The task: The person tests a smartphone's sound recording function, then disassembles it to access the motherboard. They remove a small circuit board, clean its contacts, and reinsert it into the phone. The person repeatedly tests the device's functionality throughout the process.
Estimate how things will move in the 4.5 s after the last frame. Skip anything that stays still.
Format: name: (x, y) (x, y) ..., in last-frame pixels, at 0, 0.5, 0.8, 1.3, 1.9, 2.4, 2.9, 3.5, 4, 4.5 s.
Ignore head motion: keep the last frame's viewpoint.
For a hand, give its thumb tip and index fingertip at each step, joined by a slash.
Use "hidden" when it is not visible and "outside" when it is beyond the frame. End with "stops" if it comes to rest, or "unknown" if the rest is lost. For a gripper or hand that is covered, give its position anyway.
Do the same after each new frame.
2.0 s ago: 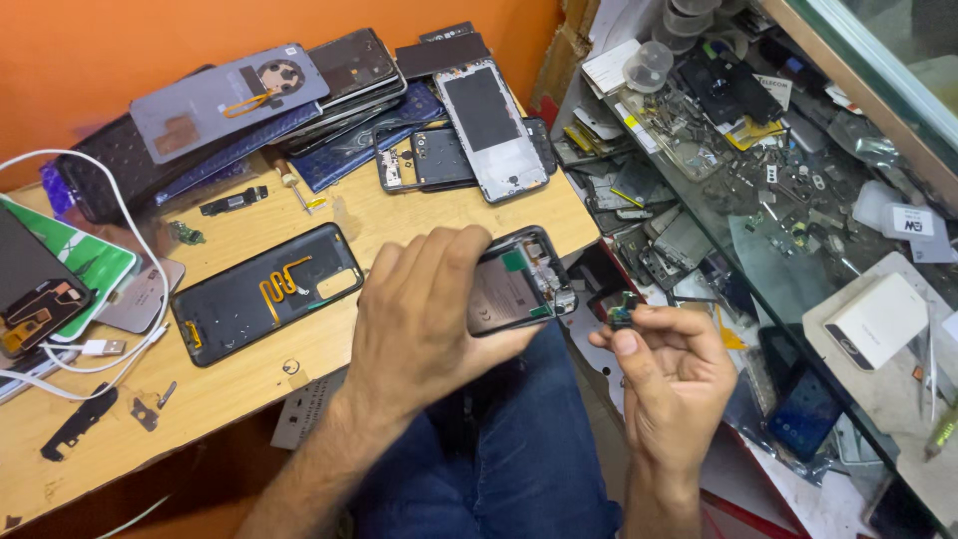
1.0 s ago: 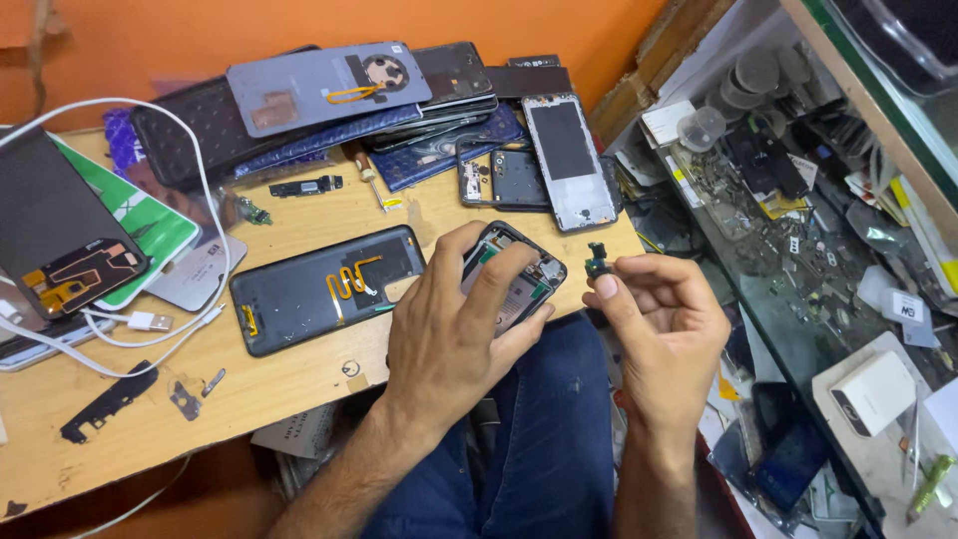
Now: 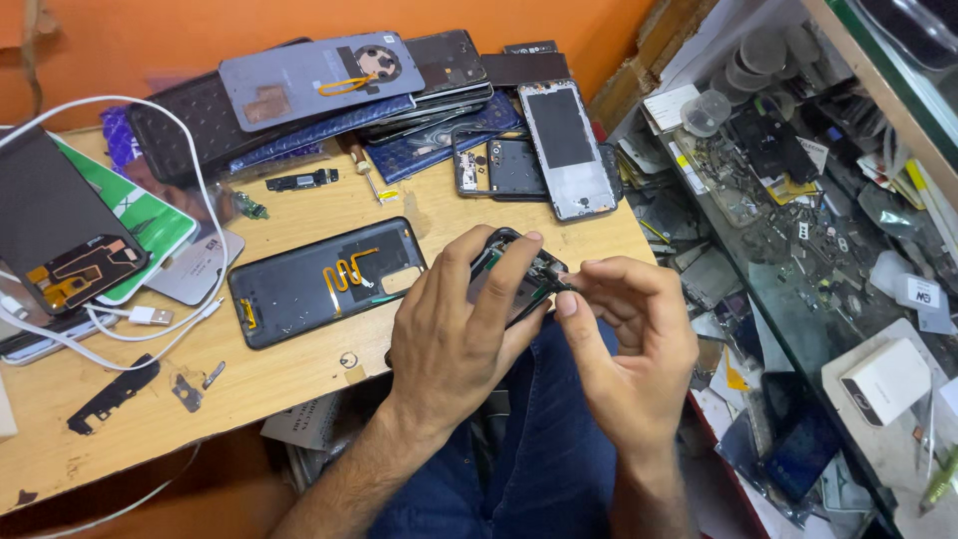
black smartphone with exposed battery: (482, 296) (478, 289) (483, 290) (478, 290) (484, 294) (484, 309) (504, 346) (522, 409) (551, 447) (551, 442)
small green circuit board: (555, 283) (574, 279) (552, 272) (535, 265) (534, 265) (533, 285) (536, 318) (551, 401) (558, 446) (556, 441)
left hand: (541, 310)/(528, 235) (536, 314)/(528, 264) (544, 311)/(533, 266) (543, 309)/(527, 273) (548, 310)/(532, 274) (544, 331)/(526, 292) (548, 360)/(512, 313) (534, 405)/(524, 363) (549, 444)/(528, 424) (548, 439)/(515, 417)
right hand: (570, 297)/(601, 264) (584, 294)/(617, 255) (564, 282)/(578, 258) (546, 269)/(556, 250) (554, 271)/(564, 251) (553, 292)/(564, 273) (556, 328)/(573, 299) (568, 414)/(608, 388) (569, 458)/(617, 413) (573, 454)/(617, 411)

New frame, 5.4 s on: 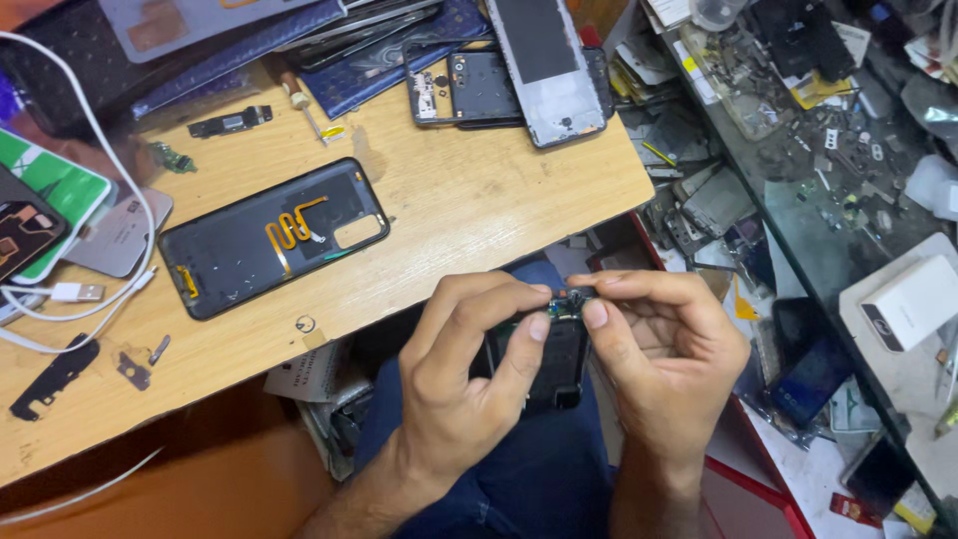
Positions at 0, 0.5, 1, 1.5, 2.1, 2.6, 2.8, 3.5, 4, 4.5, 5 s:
black smartphone with exposed battery: (548, 355) (559, 322) (561, 324) (563, 325) (559, 331) (555, 336) (553, 334) (555, 342) (519, 320) (507, 329) (471, 306)
small green circuit board: (566, 304) (579, 278) (579, 284) (582, 285) (577, 302) (573, 300) (568, 297) (570, 304) (479, 289) (433, 370) (452, 372)
left hand: (543, 319)/(531, 293) (559, 290)/(558, 266) (564, 296)/(554, 275) (569, 306)/(560, 286) (557, 310)/(544, 291) (553, 312)/(540, 294) (549, 311)/(535, 290) (549, 314)/(538, 293) (465, 311)/(443, 295) (443, 414)/(391, 324) (435, 385)/(401, 359)
right hand: (592, 303)/(614, 276) (602, 281)/(619, 250) (600, 286)/(610, 268) (602, 288)/(619, 268) (603, 309)/(631, 269) (596, 301)/(616, 269) (594, 301)/(617, 266) (587, 303)/(618, 281) (498, 366)/(550, 293) (489, 333)/(492, 318) (450, 326)/(450, 305)

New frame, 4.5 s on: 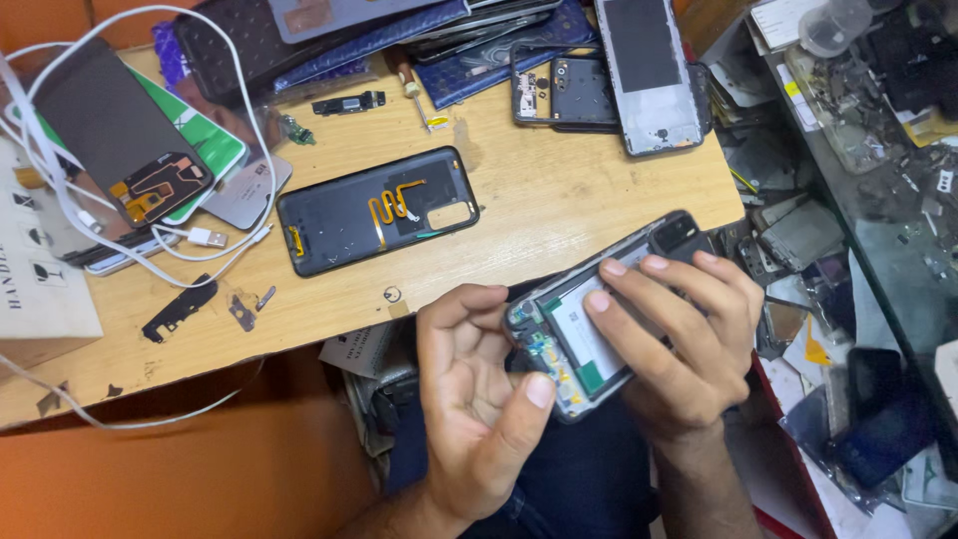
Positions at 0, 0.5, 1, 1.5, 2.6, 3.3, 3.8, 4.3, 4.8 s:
black smartphone with exposed battery: (611, 313) (568, 291) (581, 275) (595, 279) (586, 271) stops
small green circuit board: (533, 341) (542, 350) (562, 347) (575, 348) (565, 341) (574, 348) (582, 350) (578, 353) (575, 353)
left hand: (542, 382)/(499, 293) (523, 360)/(502, 328) (556, 354)/(541, 323) (571, 360)/(563, 330) (552, 347)/(545, 325) (560, 348)/(565, 321) (559, 355)/(565, 330) stops
right hand: (587, 316)/(596, 301) (541, 308)/(546, 287) (552, 369)/(585, 324) (566, 372)/(592, 336) (555, 364)/(583, 323) (571, 374)/(592, 337) (567, 375)/(604, 328) (562, 387)/(586, 332) (561, 389)/(582, 332)

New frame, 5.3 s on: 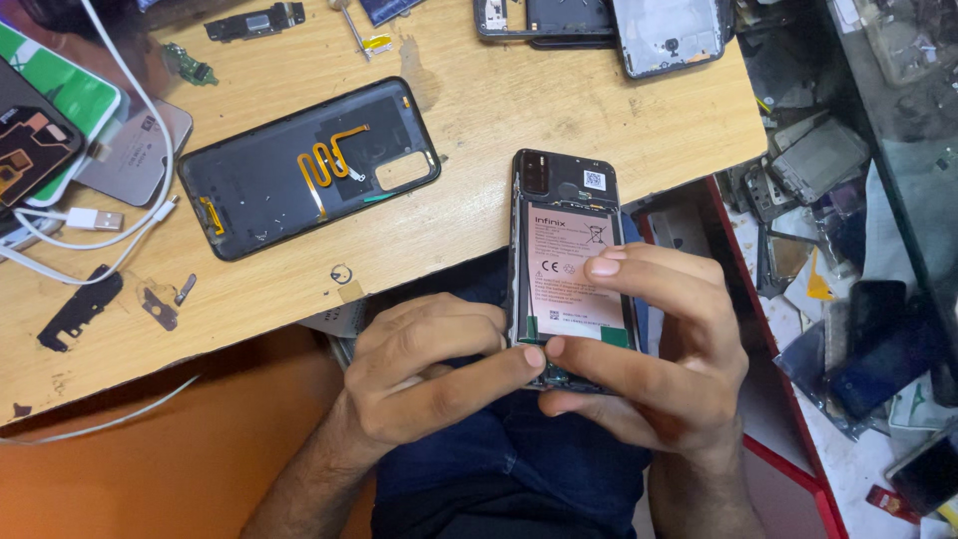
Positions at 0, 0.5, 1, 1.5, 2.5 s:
black smartphone with exposed battery: (573, 268) (570, 266) (579, 272) (660, 287) (668, 317)
small green circuit board: (555, 374) (552, 372) (562, 391) (580, 433) (522, 337)
left hand: (538, 372)/(536, 347) (513, 357)/(534, 354) (535, 380)/(538, 395) (538, 395)/(542, 419) (514, 335)/(521, 314)
right hand: (534, 413)/(561, 350) (530, 403)/(562, 342) (684, 310)/(608, 232) (751, 360)/(624, 254) (715, 387)/(732, 289)

